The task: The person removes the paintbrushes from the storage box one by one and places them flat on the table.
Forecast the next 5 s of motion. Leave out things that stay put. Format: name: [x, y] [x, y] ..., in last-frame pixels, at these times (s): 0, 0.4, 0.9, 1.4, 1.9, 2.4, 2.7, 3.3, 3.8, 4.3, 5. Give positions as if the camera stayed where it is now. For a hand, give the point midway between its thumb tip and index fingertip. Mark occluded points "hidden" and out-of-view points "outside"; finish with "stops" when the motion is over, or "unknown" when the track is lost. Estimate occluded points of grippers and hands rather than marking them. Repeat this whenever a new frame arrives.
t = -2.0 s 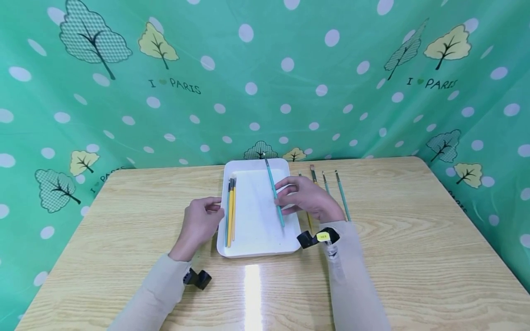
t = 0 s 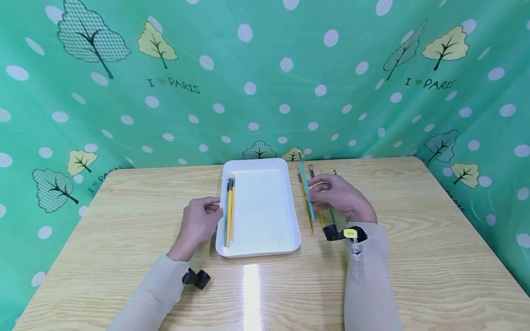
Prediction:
teal paintbrush: [306, 186] [312, 186] [321, 186] [330, 186] [338, 185] [344, 187] [351, 190] [353, 193] stops
right hand: [305, 192] [311, 192] [320, 192] [329, 190] [337, 190] [344, 191] [350, 193] [355, 200] [356, 204] stops

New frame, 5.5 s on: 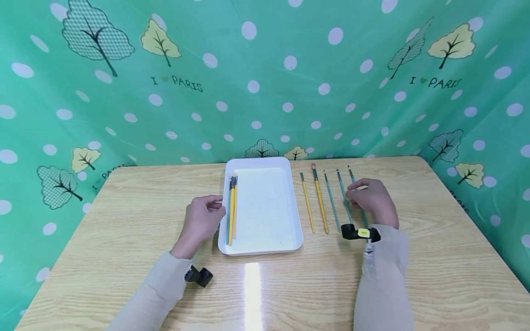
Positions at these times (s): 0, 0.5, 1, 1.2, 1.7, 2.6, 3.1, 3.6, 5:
right hand: [347, 193] [326, 187] [310, 186] [303, 186] [288, 188] [261, 198] [249, 201] [237, 207] [235, 223]

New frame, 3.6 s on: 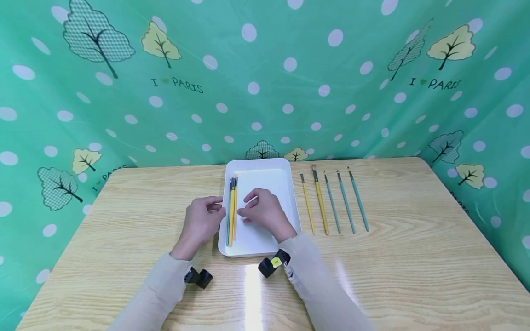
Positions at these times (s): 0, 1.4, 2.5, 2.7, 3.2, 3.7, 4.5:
thin yellow paintbrush: [236, 209] [241, 209] [244, 208] [247, 203] [255, 199] [257, 193] [270, 188]
right hand: [237, 208] [235, 224] [244, 221] [247, 217] [251, 209] [255, 204] [267, 199]

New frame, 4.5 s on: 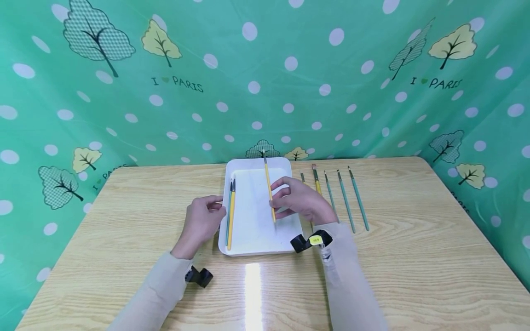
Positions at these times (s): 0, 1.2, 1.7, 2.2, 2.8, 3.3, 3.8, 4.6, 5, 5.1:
thin yellow paintbrush: [270, 188] [286, 185] [292, 185] [302, 184] [313, 184] [320, 184] [326, 184] [337, 183] [345, 183] [348, 183]
right hand: [267, 198] [284, 192] [291, 193] [301, 192] [313, 191] [319, 191] [325, 190] [337, 188] [345, 189] [347, 189]

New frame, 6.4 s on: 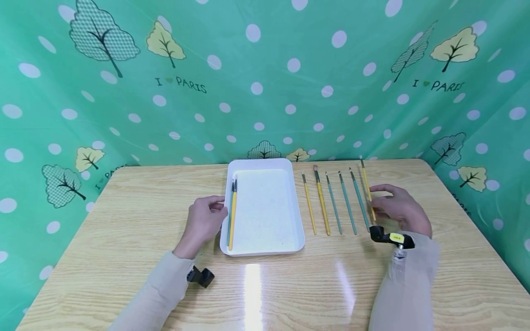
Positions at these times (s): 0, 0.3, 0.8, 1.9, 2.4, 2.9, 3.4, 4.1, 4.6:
right hand: [369, 197] [373, 199] [376, 204] [380, 207] [363, 195] [349, 189] [337, 186] [314, 187] [302, 187]

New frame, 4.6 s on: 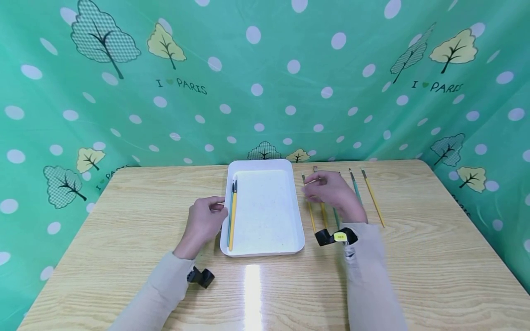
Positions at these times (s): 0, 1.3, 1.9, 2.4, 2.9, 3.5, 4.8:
thick yellow paintbrush: [233, 215] [233, 215] [233, 215] [233, 215] [233, 216] [242, 213] [265, 202]
right hand: [302, 187] [265, 197] [249, 204] [234, 215] [229, 221] [239, 226] [261, 207]

